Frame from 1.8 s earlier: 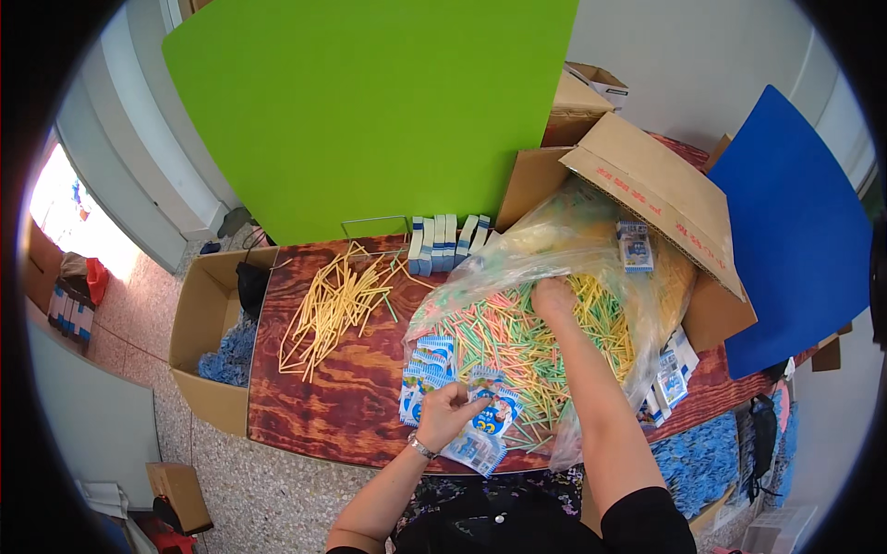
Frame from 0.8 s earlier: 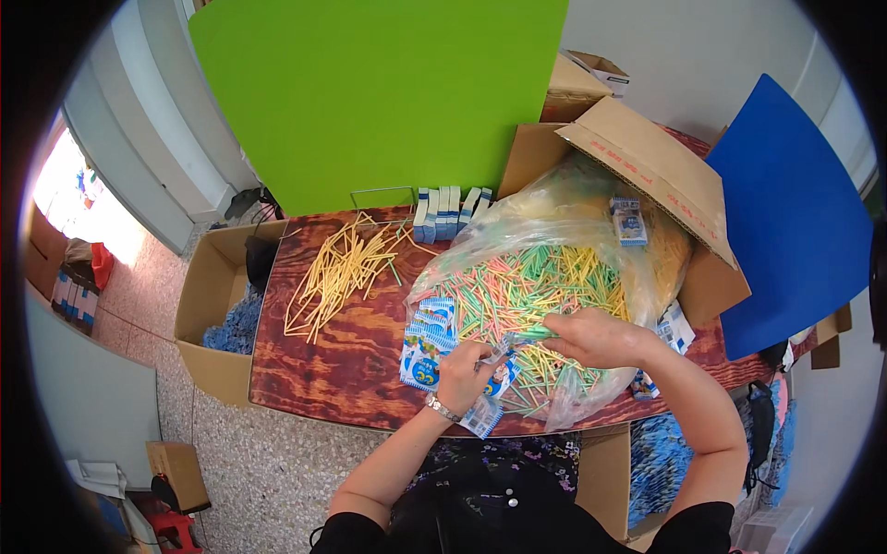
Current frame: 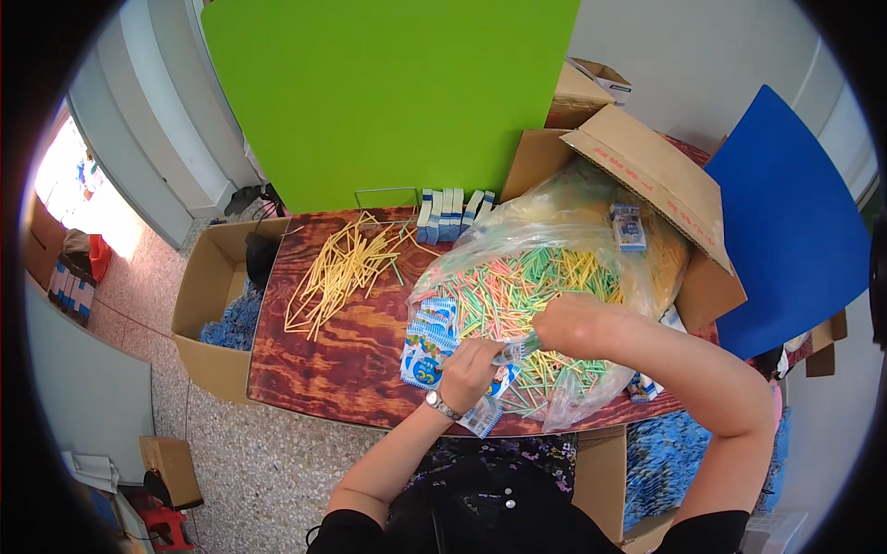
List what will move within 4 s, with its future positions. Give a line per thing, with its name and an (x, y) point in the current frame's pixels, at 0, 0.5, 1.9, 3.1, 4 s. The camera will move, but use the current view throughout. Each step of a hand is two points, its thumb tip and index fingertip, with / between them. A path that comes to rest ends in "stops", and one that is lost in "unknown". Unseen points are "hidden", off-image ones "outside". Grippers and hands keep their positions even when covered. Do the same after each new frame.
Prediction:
blue printed candy pouch: (507, 355) (504, 345) (418, 367) stops
blue printed candy pouch: (503, 378) (503, 378) (499, 376) (497, 343) (490, 344)
left hand: (492, 360)/(499, 347) (506, 359)/(500, 340) (494, 384)/(487, 348) (492, 353)/(493, 359) (493, 358)/(473, 360)
right hand: (545, 351)/(556, 335) (528, 335)/(524, 316) (528, 368)/(525, 360) (497, 330)/(503, 324) (533, 260)/(543, 257)

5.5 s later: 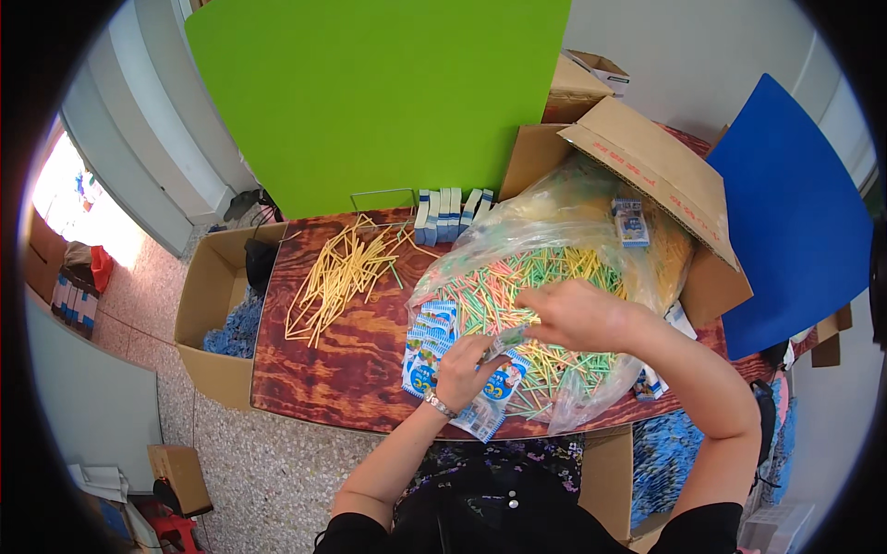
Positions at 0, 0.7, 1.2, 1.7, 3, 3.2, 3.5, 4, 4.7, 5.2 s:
blue printed candy pouch: (503, 342) (432, 369) (423, 371) (423, 371) (423, 371) (423, 371) (423, 371) (423, 371) (423, 371) hidden
blue printed candy pouch: (503, 378) (500, 367) (508, 383) (517, 360) (497, 343) (506, 341) (510, 343) (511, 347) (485, 344) (455, 369)
bunch of green candy sticks: hidden hidden hidden hidden (557, 274) (573, 300) (552, 319) (534, 335) hidden hidden
left hand: (502, 358)/(494, 339) (429, 382)/(415, 355) (501, 381)/(500, 356) (514, 369)/(509, 367) (498, 354)/(489, 354) (509, 353)/(495, 350) (512, 354)/(499, 349) (507, 358)/(500, 348) (490, 362)/(467, 364) (457, 389)/(459, 375)
right hand: (534, 330)/(537, 309) (520, 360)/(523, 350) (524, 372)/(517, 366) (526, 352)/(527, 340) (560, 279)/(562, 279) (570, 305)/(566, 313) (561, 332)/(567, 323) (570, 335)/(565, 328) (549, 324)/(543, 296) (481, 379)/(457, 338)

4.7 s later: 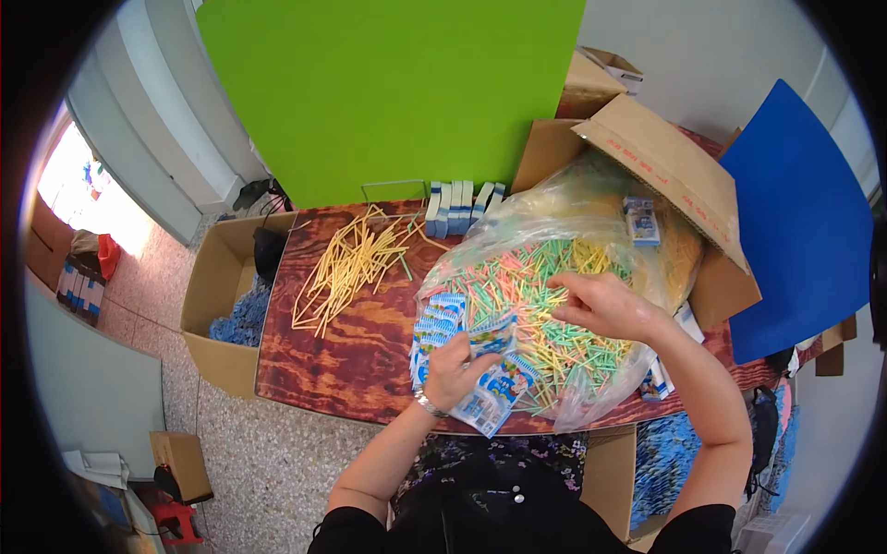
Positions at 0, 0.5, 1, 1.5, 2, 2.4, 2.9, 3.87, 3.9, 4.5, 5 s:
blue printed candy pouch: (491, 339) (460, 365) (429, 371) (425, 370) (425, 370) (425, 370) (425, 370) (425, 370) (425, 370) hidden hidden
blue printed candy pouch: (510, 378) (504, 378) (500, 379) (508, 367) (511, 347) (501, 343) (510, 341) (506, 334) (501, 336) (424, 378) (427, 371)
bunch of green candy sticks: hidden hidden hidden hidden hidden hidden (575, 305) (515, 324) (509, 326) hidden hidden
left hand: (496, 358)/(473, 360) (462, 384)/(464, 370) (425, 380)/(415, 367) (506, 371)/(498, 360) (511, 357)/(484, 366) (501, 354)/(489, 360) (509, 350)/(494, 346) (508, 353)/(506, 337) (503, 357)/(500, 341) (422, 386)/(418, 376) (462, 372)/(446, 345)
right hand: (555, 321)/(550, 293) (486, 375)/(462, 333) (519, 374)/(530, 365) (535, 353)/(533, 342) (551, 258)/(553, 253) (553, 243)/(557, 237) (571, 314)/(571, 324) (554, 346)/(563, 318) (555, 339)/(563, 314) (509, 375)/(525, 357) (533, 364)/(529, 355)

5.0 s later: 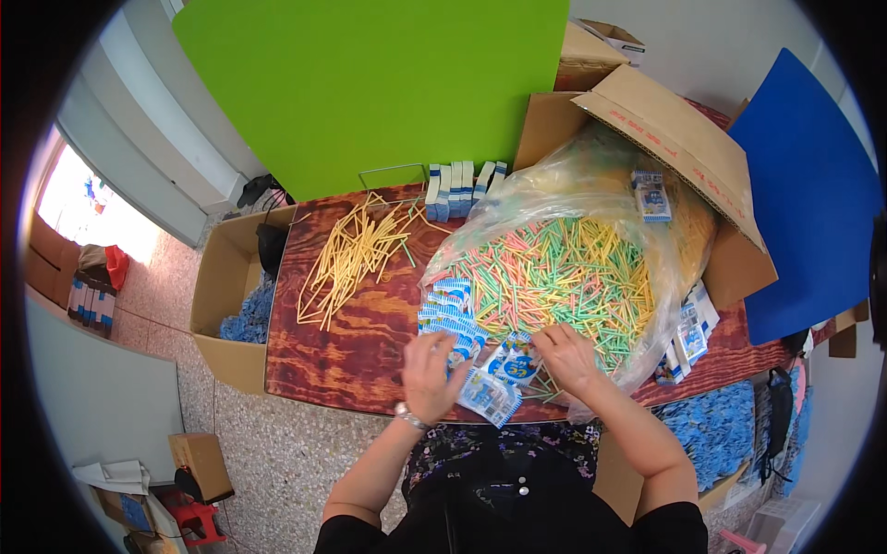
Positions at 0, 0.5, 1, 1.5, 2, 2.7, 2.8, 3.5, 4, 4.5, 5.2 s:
blue printed candy pouch: (514, 359) (514, 338) (502, 335) (513, 331) (524, 338) (513, 337) (513, 336) (527, 323) (421, 362) (436, 364) (426, 373)
blue printed candy pouch: hidden (515, 366) (515, 366) (515, 366) (515, 366) (515, 366) (515, 366) (515, 366) (515, 366) (507, 359) (498, 340)
bunch of pastel candy sticks: hidden hidden hidden (577, 267) (578, 323) (545, 319) (542, 325) (538, 318) hidden hidden hidden
left hand: (469, 361)/(451, 334) (521, 346)/(506, 351) (503, 343)/(488, 351) (512, 340)/(502, 341) (522, 344)/(512, 343) (516, 341)/(507, 337) (515, 341)/(508, 336) (526, 330)/(528, 321) (409, 363)/(415, 368) (431, 364)/(411, 343) (501, 344)/(488, 349)
right hand: (543, 350)/(539, 341) (535, 325)/(534, 311) (551, 232)/(553, 213) (569, 264)/(572, 267) (572, 323)/(566, 335) (562, 333)/(570, 319) (564, 333)/(572, 321) (554, 313)/(542, 280) (536, 344)/(542, 327) (540, 347)/(540, 340) (527, 302)/(521, 293)

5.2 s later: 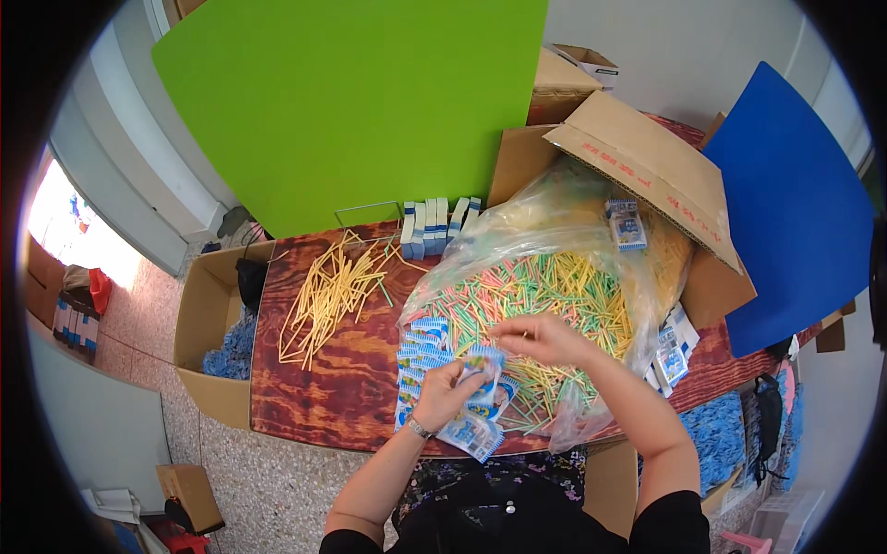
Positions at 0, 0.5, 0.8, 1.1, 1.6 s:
right hand: (506, 338)/(501, 330) (506, 226)/(490, 211) (511, 257)/(508, 246) (511, 251)/(515, 237) (537, 294)/(530, 299)

